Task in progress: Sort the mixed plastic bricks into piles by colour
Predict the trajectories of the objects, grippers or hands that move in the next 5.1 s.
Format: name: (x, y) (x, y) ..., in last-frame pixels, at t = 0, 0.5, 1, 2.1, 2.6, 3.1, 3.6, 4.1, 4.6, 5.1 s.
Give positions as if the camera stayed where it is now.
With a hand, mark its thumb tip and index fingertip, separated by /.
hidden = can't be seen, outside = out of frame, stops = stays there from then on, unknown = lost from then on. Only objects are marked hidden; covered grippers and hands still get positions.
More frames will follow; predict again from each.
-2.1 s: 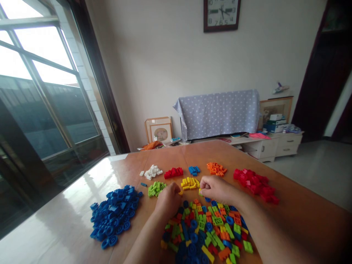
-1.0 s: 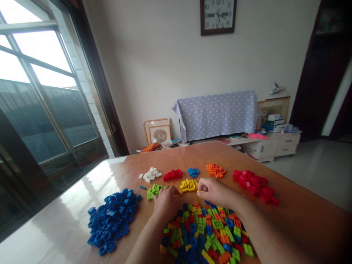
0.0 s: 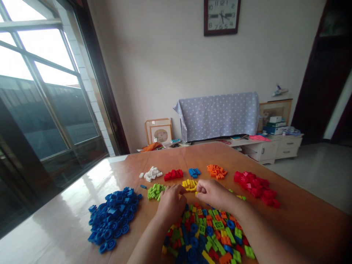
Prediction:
yellow brick: (196, 193) (195, 188) (196, 187) (197, 186) hidden hidden hidden hidden hidden hidden
small orange brick: hidden hidden hidden hidden hidden hidden hidden hidden (215, 194) (202, 192)
left hand: (182, 199)/(185, 194) (189, 202)/(194, 201) (199, 201)/(202, 202) (201, 201)/(197, 192) (191, 194)/(191, 192) (188, 195)/(190, 195) (187, 196)/(189, 196) (187, 196)/(188, 195) (186, 195)/(188, 194) (196, 203)/(197, 195)
right hand: (199, 196)/(199, 195) (200, 189)/(197, 189) (201, 186)/(196, 186) (202, 184)/(200, 186) (210, 185)/(206, 186) (220, 196)/(219, 197) (221, 200)/(225, 203) (224, 205)/(227, 206) (222, 206)/(223, 206) (203, 192)/(205, 193)

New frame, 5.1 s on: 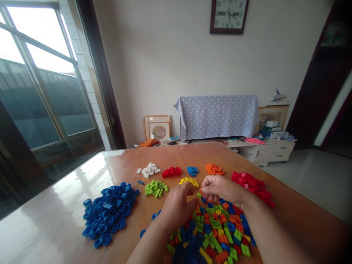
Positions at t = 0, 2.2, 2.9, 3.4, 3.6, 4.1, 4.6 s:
small blue piece: hidden hidden hidden (210, 189) (197, 188) (191, 188) (189, 190)
left hand: (195, 201)/(196, 193) (183, 185)/(183, 187) (183, 186)/(184, 188) (182, 186)/(183, 188) (191, 194)/(192, 188) (192, 193)/(193, 187) (190, 196)/(193, 189)

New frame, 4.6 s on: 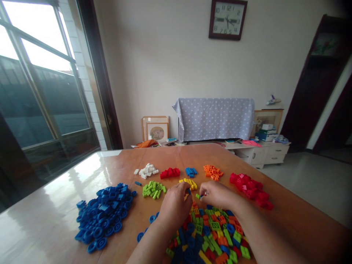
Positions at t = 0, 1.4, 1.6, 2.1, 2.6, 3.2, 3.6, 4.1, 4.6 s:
small blue piece: (188, 191) (129, 186) (88, 205) (81, 210) hidden hidden hidden hidden hidden
left hand: (189, 197)/(192, 190) (131, 191)/(131, 185) (98, 205)/(100, 198) (93, 208)/(92, 202) (89, 199)/(93, 201) (85, 201)/(91, 199) (111, 190)/(118, 183) (141, 240)/(146, 219) (147, 246)/(150, 234)
right hand: (202, 200)/(202, 197) (194, 187)/(198, 194) (194, 187)/(197, 193) (194, 186)/(198, 192) (195, 187)/(199, 193) (195, 188)/(198, 192) (196, 186)/(198, 192) (205, 174)/(206, 182) (197, 181)/(201, 189)

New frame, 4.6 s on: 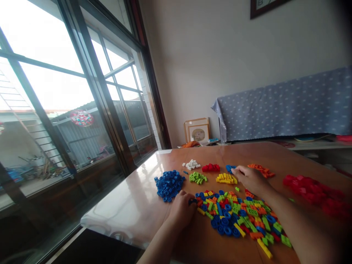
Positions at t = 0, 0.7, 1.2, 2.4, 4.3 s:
pair of round blue pieces: (191, 202) (161, 187) (161, 183) hidden hidden
round blue piece: (197, 195) (197, 195) (197, 195) (196, 194) (163, 180)
left hand: (195, 204)/(196, 199) (163, 188)/(164, 184) (162, 181)/(162, 182) (193, 199)/(202, 194) (165, 180)/(165, 178)

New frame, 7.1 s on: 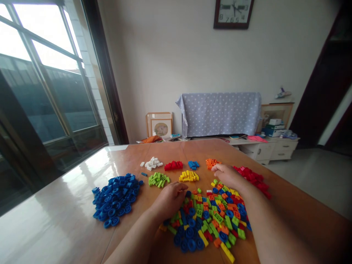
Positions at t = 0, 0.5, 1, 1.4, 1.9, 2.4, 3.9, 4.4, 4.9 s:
green brick: hidden hidden hidden hidden hidden hidden (175, 184) (149, 181) hidden
left hand: (185, 192)/(189, 190) (182, 191)/(188, 188) (181, 191)/(186, 188) (182, 192)/(186, 189) (182, 191)/(186, 188) (181, 192)/(185, 188) (173, 188)/(176, 185) (148, 191)/(151, 185) (165, 186)/(166, 184)
right hand: (216, 174)/(212, 173) (216, 175)/(213, 177) (220, 178)/(221, 182) (215, 185)/(216, 183) (223, 188)/(219, 182) (220, 188)/(218, 182) (192, 183)/(192, 184) (193, 179)/(194, 180) (191, 180)/(191, 182)

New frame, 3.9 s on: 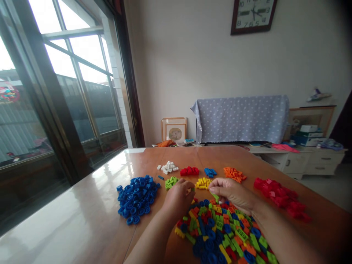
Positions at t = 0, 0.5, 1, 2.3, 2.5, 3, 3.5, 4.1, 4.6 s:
green brick: (194, 189) (167, 184) hidden hidden hidden hidden hidden hidden hidden
long green brick: (215, 196) (217, 193) (212, 194) (173, 186) (173, 187) (172, 188) hidden hidden hidden
small green brick: hidden hidden hidden (214, 191) (214, 189) (215, 190) (208, 193) (195, 187) (173, 183)
left hand: (192, 193)/(194, 191) (165, 194)/(168, 188) (183, 190)/(184, 188) (174, 189)/(175, 185) (173, 190)/(175, 186) (171, 189)/(173, 185) (210, 200)/(206, 196) (193, 189)/(192, 190) (174, 185)/(175, 187)
right hand: (212, 190)/(211, 191) (213, 186)/(213, 188) (211, 187)/(210, 190) (210, 182)/(209, 186) (210, 181)/(210, 185) (211, 181)/(209, 184) (205, 184)/(202, 180) (206, 182)/(202, 184) (212, 176)/(210, 182)

